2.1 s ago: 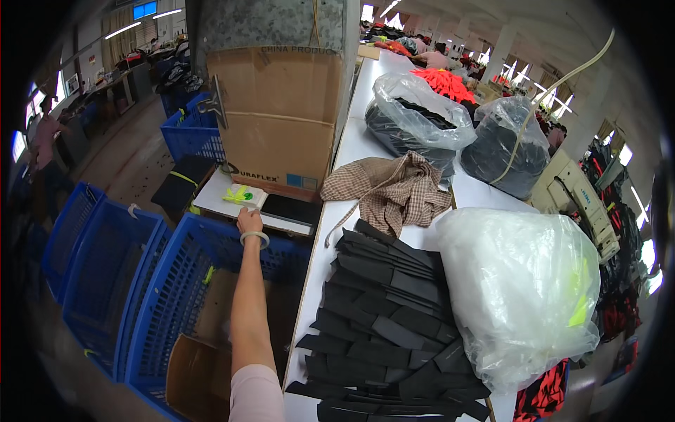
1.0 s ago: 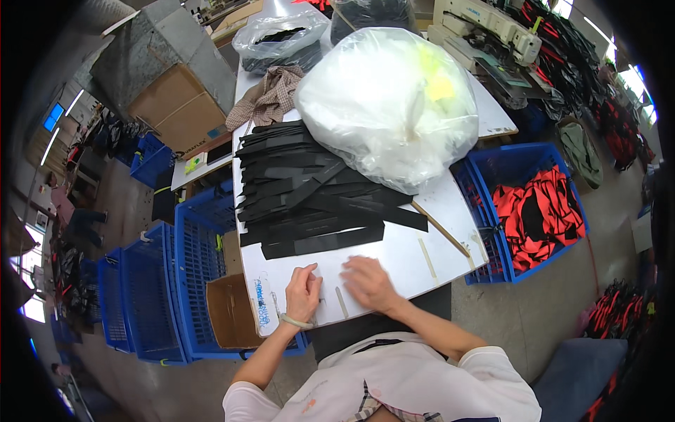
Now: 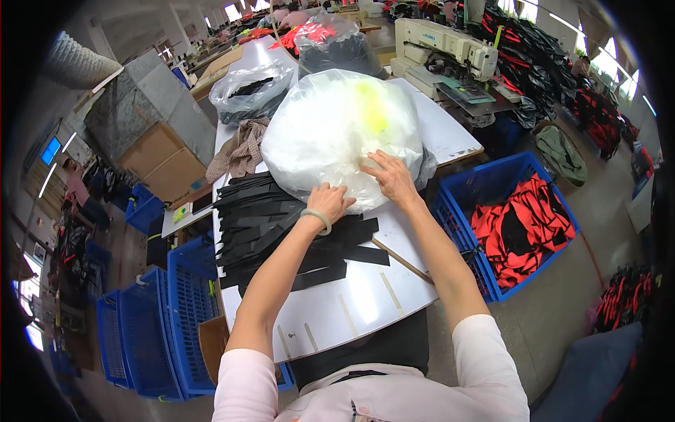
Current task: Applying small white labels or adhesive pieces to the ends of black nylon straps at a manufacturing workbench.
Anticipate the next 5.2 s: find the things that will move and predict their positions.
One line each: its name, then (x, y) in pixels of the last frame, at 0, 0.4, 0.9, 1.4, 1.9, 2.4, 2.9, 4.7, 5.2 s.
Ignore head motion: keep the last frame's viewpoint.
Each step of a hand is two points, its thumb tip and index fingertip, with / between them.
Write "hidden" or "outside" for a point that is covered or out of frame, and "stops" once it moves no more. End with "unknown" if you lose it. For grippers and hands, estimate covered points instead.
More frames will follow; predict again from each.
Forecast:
large clear plastic bag of white pieces: (344, 137) (343, 138) (350, 142) (346, 142) (347, 157) stops
black nylon strap: hidden hidden hidden hidden hidden (321, 247) (319, 293) (328, 305) (337, 311)
small translucent white strip: hidden hidden hidden hidden hidden hidden hidden (368, 290) (355, 309)
left hand: (349, 205)/(345, 186) (346, 203)/(357, 191) (340, 194)/(342, 175) (343, 220)/(343, 201) (300, 289)/(291, 275) (308, 291)/(298, 279) (317, 289)/(327, 278) (333, 292)/(340, 289) (348, 297)/(349, 297)
right hand: (382, 176)/(362, 168) (383, 181)/(373, 168) (361, 186)/(366, 182) (368, 194)/(369, 182) (354, 267)/(350, 253) (332, 250)/(333, 248) (355, 304)/(362, 296) (367, 282)/(371, 285) (425, 257)/(427, 254)

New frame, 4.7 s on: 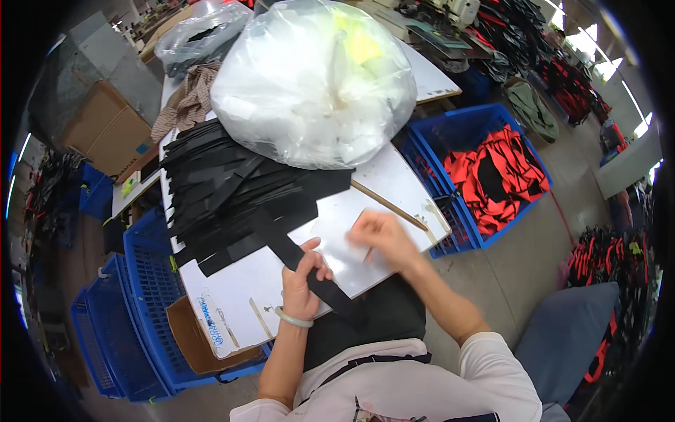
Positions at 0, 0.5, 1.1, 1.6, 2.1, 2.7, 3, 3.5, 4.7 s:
black nylon strap: (307, 268) (318, 275) (324, 289) (320, 286) (304, 280) (294, 278) (303, 263) (312, 248) (315, 253)
small translucent white strip: (353, 245) (339, 270) (346, 287) (344, 283) (341, 278) (325, 286) (336, 291) hidden hidden
left hand: (312, 252)/(318, 247) (329, 256)/(329, 256) (340, 275)/(338, 272) (345, 288)/(345, 273) (308, 267)/(319, 275) (286, 266)/(312, 256) (282, 242)/(302, 237) (282, 234)/(301, 230) (265, 216)/(290, 247)
right hand: (351, 236)/(356, 239) (410, 204)/(412, 200) (353, 284)/(352, 279) (353, 291)/(355, 283) (348, 288)/(350, 278) (334, 286)/(334, 272) (321, 261)/(320, 259) (334, 235)/(334, 251) (322, 268)/(326, 256)

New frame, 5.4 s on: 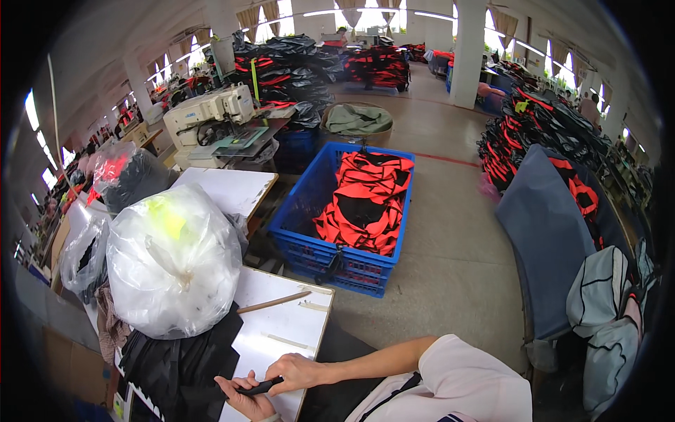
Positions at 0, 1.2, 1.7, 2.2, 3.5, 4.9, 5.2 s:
black nylon strap: (243, 389) (268, 405) (262, 399) (263, 397) (242, 399) stops
small translucent white strip: hidden (262, 381) (251, 379) (253, 381) (273, 390) (275, 387) (273, 392)
left hand: (213, 380)/(234, 389) (258, 386)/(257, 386) (252, 381)/(252, 376) (244, 381)/(252, 384) (199, 393)/(215, 395) (210, 397)/(227, 397) (213, 397)/(229, 396)
right hand: (275, 394)/(273, 382) (277, 384)/(260, 372) (263, 379)/(267, 376) (263, 388)/(270, 382) (275, 396)/(274, 384) stops

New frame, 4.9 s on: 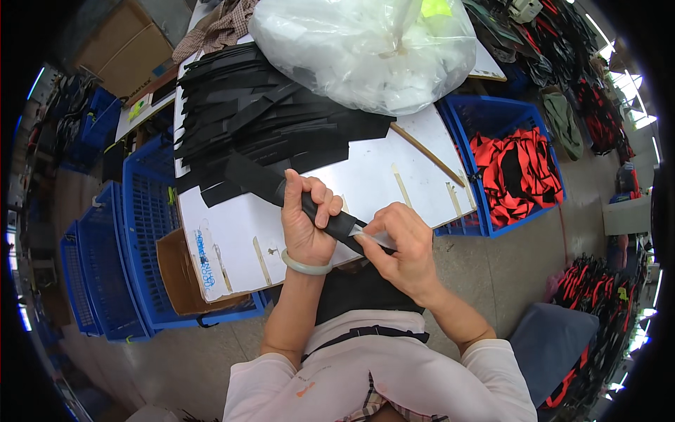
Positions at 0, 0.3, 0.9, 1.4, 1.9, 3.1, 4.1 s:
black nylon strap: (320, 214) (315, 214) (311, 219) (315, 220) (314, 220) (380, 228) (386, 236)
small translucent white strip: (369, 234) (364, 238) (347, 239) hidden hidden hidden hidden
left hand: (279, 174)/(304, 192) (285, 177)/(308, 194) (269, 183)/(298, 199) (277, 188)/(309, 205) (333, 219)/(348, 224) (372, 269)/(380, 227) (396, 248)/(406, 223)
right hand: (365, 240)/(375, 234) (363, 244)/(377, 229) (362, 250)/(369, 241) (346, 243)/(355, 225) (365, 246)/(365, 235) (422, 235)/(422, 217) (396, 269)/(393, 278)

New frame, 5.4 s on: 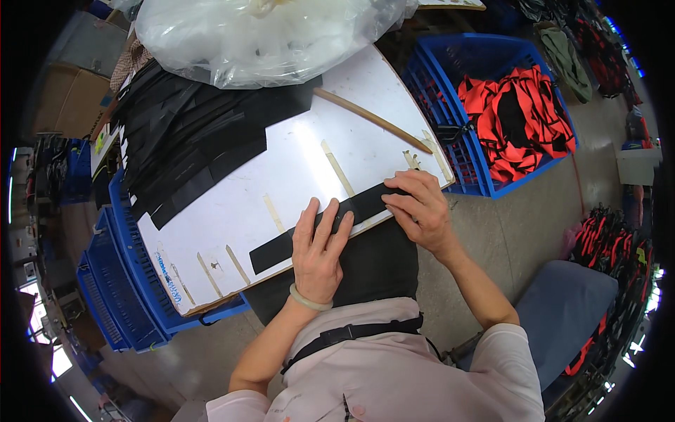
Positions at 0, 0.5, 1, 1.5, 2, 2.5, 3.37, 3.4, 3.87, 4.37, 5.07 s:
black nylon strap: (330, 223) (328, 226) (319, 229) (324, 229) (316, 231) (317, 233) (323, 228) (322, 228) (311, 232) (196, 259) (192, 260)
black nylon strap: (204, 180) (204, 180) (204, 180) (204, 180) (204, 180) (204, 180) (204, 180) (204, 180) (204, 180) (204, 180) (203, 205)
left hand: (333, 242)/(349, 217) (353, 240)/(351, 215) (353, 237)/(352, 212) (349, 242)/(352, 213) (355, 239)/(356, 210) (370, 240)/(365, 207) (366, 237)/(360, 208) (361, 237)/(356, 210) (347, 241)/(348, 219) (218, 261)/(213, 246) (192, 192)/(204, 169)
right hand: (394, 206)/(391, 199) (397, 205)/(395, 198) (397, 202)/(393, 195) (392, 204)/(390, 199) (382, 203)/(378, 197) (278, 248)/(283, 240) (263, 256)/(269, 247) (260, 258)/(266, 249) (310, 192)/(312, 190) (224, 167)/(210, 156) (239, 198)/(237, 185)

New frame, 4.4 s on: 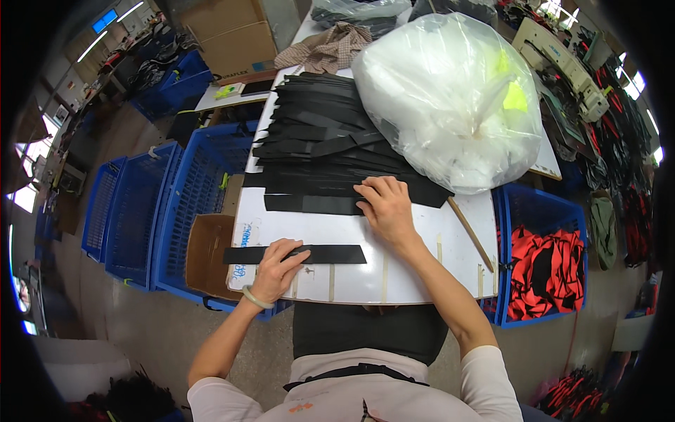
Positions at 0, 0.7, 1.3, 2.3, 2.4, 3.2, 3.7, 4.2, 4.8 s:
black nylon strap: (327, 205) (335, 222) (361, 234) (357, 225) (347, 227) (361, 232) (367, 227) (355, 237) (349, 247)
small translucent white strip: hidden hidden hidden hidden hidden hidden (396, 214) (390, 240) (383, 251)
left hand: (301, 267)/(309, 254) (339, 207)/(349, 196) (377, 229)/(388, 228) (368, 201)/(371, 225) (346, 196)/(352, 221) (369, 213)/(374, 234) (393, 220)/(392, 205) (390, 245)/(394, 231) (364, 236)/(375, 249)
right hand: (364, 206)/(363, 193) (376, 236)/(383, 228) (398, 266)/(399, 270) (396, 249)/(403, 240) (432, 200)/(435, 198) (447, 149)/(455, 154) (409, 220)/(413, 208) (399, 252)/(402, 245) (390, 270)/(398, 264)

